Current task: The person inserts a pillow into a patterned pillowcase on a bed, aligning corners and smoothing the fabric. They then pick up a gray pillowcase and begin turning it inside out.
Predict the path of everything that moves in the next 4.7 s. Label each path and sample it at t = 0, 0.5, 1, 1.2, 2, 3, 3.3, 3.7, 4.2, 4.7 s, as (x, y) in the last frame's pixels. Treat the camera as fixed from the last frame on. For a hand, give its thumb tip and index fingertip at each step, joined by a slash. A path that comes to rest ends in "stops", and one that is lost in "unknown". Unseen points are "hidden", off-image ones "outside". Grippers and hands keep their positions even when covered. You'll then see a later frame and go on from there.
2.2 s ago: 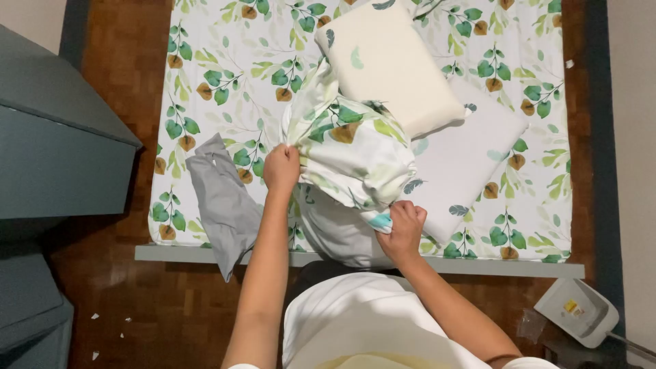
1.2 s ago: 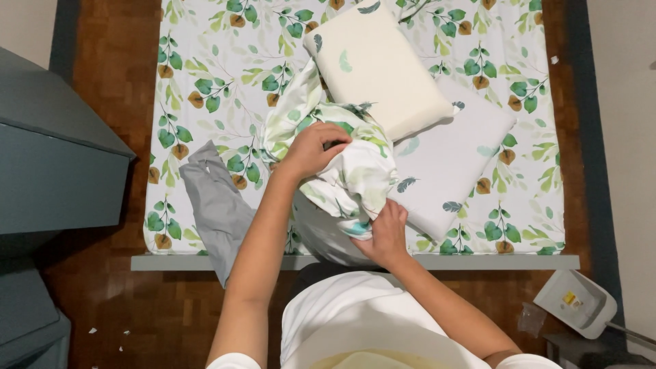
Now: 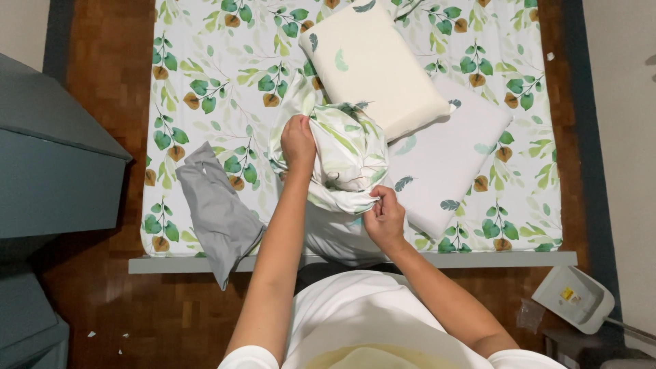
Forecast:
leaf-patterned pillowcase: (336, 154) (345, 147) (352, 154) (355, 156) (345, 153) (343, 139) (339, 142) (342, 153) (341, 164) (341, 168)
soft white pillow with teal feathers: (338, 223) (341, 221) (342, 223) (342, 223) (342, 227) (349, 214) (348, 215) (348, 224) (351, 233) (358, 235)
left hand: (308, 117)/(308, 121) (346, 144)/(348, 149) (361, 150)/(362, 146) (360, 145)/(360, 142) (330, 120)/(333, 111) (337, 131)/(328, 135) (328, 122)/(318, 125) (347, 136)/(342, 123) (334, 154)/(331, 163) (347, 157)/(341, 163)
right hand: (371, 204)/(372, 196) (373, 206)/(381, 179) (373, 211)/(382, 182) (374, 210)/(382, 182) (367, 217)/(370, 189) (363, 183)/(387, 156) (364, 185)/(374, 166) (358, 203)/(372, 180) (356, 202)/(369, 176) (364, 201)/(371, 190)

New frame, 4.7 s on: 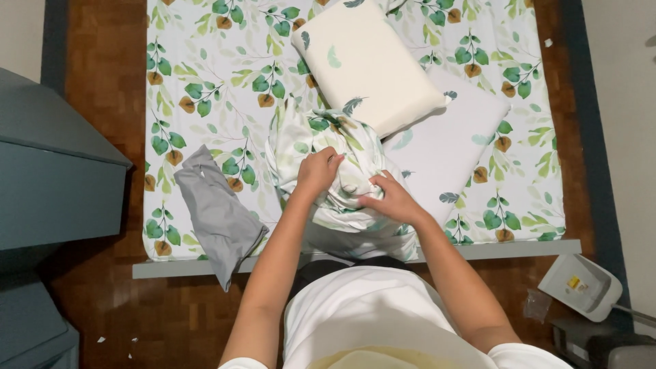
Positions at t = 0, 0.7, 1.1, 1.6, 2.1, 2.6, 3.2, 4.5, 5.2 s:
leaf-patterned pillowcase: (336, 169) (332, 160) (331, 159) (332, 152) (344, 144) (351, 104) (418, 113) (412, 136) (467, 154)
soft white pillow with teal feathers: (357, 236) (363, 232) (363, 233) (362, 225) (360, 219) (365, 199) (395, 202) (376, 217) (401, 216)
left hand: (342, 157)/(336, 164) (346, 177)/(333, 173) (332, 179)/(331, 181) (355, 197)/(345, 176) (367, 201)/(366, 185) (321, 161)/(317, 132) (364, 163)/(363, 156) (343, 151)/(326, 141) (425, 196)/(418, 185)
right hand: (360, 201)/(368, 190) (374, 166)/(370, 172) (367, 169)/(369, 172) (384, 158)/(381, 152) (388, 188)/(395, 175) (409, 173)/(406, 162) (469, 161)/(480, 147) (381, 189)/(374, 178) (439, 179)/(448, 170)

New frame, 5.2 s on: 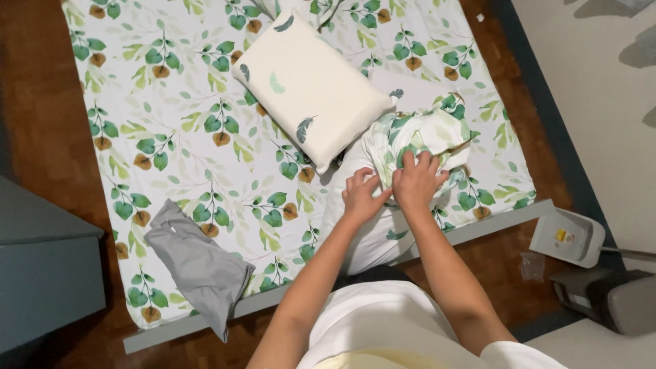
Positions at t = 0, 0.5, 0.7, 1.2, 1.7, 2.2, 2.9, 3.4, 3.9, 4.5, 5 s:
leaf-patterned pillowcase: (420, 141) (419, 143) (427, 136) (360, 142) (352, 188) (369, 196) (364, 216) (358, 216) (359, 195) (350, 173) (323, 112)
soft white pillow with teal feathers: (374, 215) (378, 219) (380, 219) (282, 231) (290, 260) (282, 268) (281, 260) (280, 262) (280, 254) (295, 233) (301, 239)
left hand: (392, 191)/(383, 181) (349, 190)/(347, 192) (349, 195)/(351, 200) (354, 223)/(332, 229) (370, 238)/(349, 245) (343, 218)/(340, 206) (347, 246)/(358, 237) (352, 261)/(340, 245) (336, 209)/(343, 200) (282, 245)/(270, 241) (323, 206)/(299, 218)
right hand: (401, 171)/(406, 162) (391, 167)/(398, 168) (400, 158)/(405, 157) (403, 159)/(397, 140) (374, 184)/(385, 163) (355, 217)/(342, 208) (383, 233)/(377, 217) (372, 235)/(385, 222) (344, 246)/(374, 204) (367, 194)/(363, 172) (356, 133)/(351, 105)

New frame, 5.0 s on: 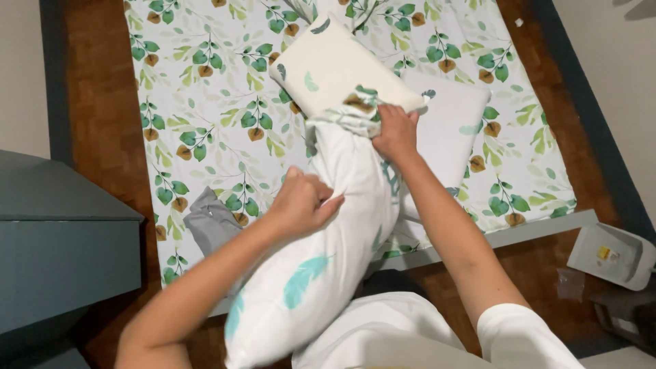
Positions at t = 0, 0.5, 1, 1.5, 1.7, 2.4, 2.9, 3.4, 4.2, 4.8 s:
leaf-patterned pillowcase: (348, 115) (336, 134) (363, 140) (361, 139) (362, 138) (374, 138) (368, 150) (368, 143) (371, 163) (366, 150)
soft white pillow with teal feathers: (323, 236) (345, 256) (348, 257) (352, 260) stops
left hand: (344, 202)/(321, 213) (373, 229)/(351, 234) (340, 169)/(338, 164) (372, 183)/(367, 182) (372, 170)/(367, 171) (357, 162)/(358, 152) (369, 190)/(368, 171) (368, 178)/(366, 169) (378, 192)/(372, 196) (361, 176)/(371, 172)
right hand: (380, 135)/(375, 109) (343, 151)/(350, 137) (362, 158)/(376, 155) (393, 132)/(393, 139) (386, 175)/(390, 136) (389, 155)/(387, 159) (384, 148)/(389, 143) (398, 138)/(403, 136) (385, 166)/(387, 156) (386, 176)/(387, 143)

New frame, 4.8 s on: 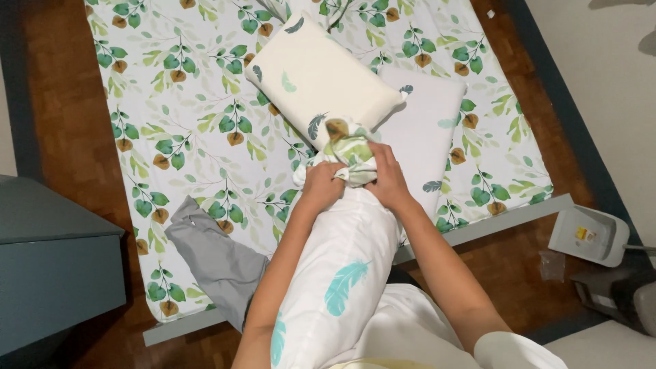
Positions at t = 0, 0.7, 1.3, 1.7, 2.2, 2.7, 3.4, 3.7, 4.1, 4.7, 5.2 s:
leaf-patterned pillowcase: (345, 152) (353, 152) (350, 160) (346, 165) (349, 159) (351, 162) (352, 161) (340, 158) (328, 155) (319, 167) (305, 155)
soft white pillow with teal feathers: (338, 264) (342, 267) (335, 265) (337, 267) (336, 267) (336, 267) (336, 266) (331, 260) (322, 259) (317, 267) (309, 264)
left hand: (342, 177)/(352, 173) (369, 193)/(361, 173) (340, 182)/(353, 168) (344, 194)/(343, 190) (338, 191)/(353, 174) (340, 190)/(350, 171) (339, 189)/(345, 179) (322, 177)/(321, 169) (312, 186)/(325, 162) (305, 202)/(316, 193) (274, 202)/(277, 184)
right hand: (366, 177)/(365, 144) (391, 153)/(392, 157) (361, 195)/(363, 169) (370, 162)/(371, 159) (375, 175)/(376, 175) (381, 162)/(383, 163) (380, 160)/(384, 159) (368, 156)/(366, 152) (352, 184)/(350, 167) (352, 199)/(355, 180) (361, 187)/(367, 181)

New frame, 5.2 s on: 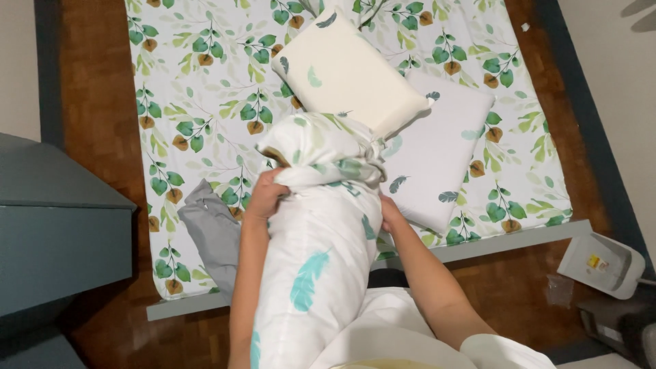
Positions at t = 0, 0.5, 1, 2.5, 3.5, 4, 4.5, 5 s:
leaf-patterned pillowcase: (323, 149) (318, 95) (320, 127) (325, 183) (327, 115) (324, 165) (321, 164) (319, 144)
soft white pillow with teal feathers: (316, 258) (312, 222) (314, 242) (311, 267) (348, 225) (339, 261) (351, 254) (355, 244)
left hand: (288, 193)/(293, 175) (256, 143)/(250, 128) (267, 182)/(259, 166) (272, 214)/(267, 214) (302, 191)/(300, 178) (295, 212)/(297, 193) (342, 190)/(345, 178) (320, 182)/(323, 165)
right hand: (375, 187)/(381, 181) (395, 126)/(396, 115) (391, 152)/(388, 143) (379, 222)/(375, 204) (357, 108)/(356, 98) (357, 174)/(346, 167) (354, 187)/(350, 167) (370, 160)/(362, 142)

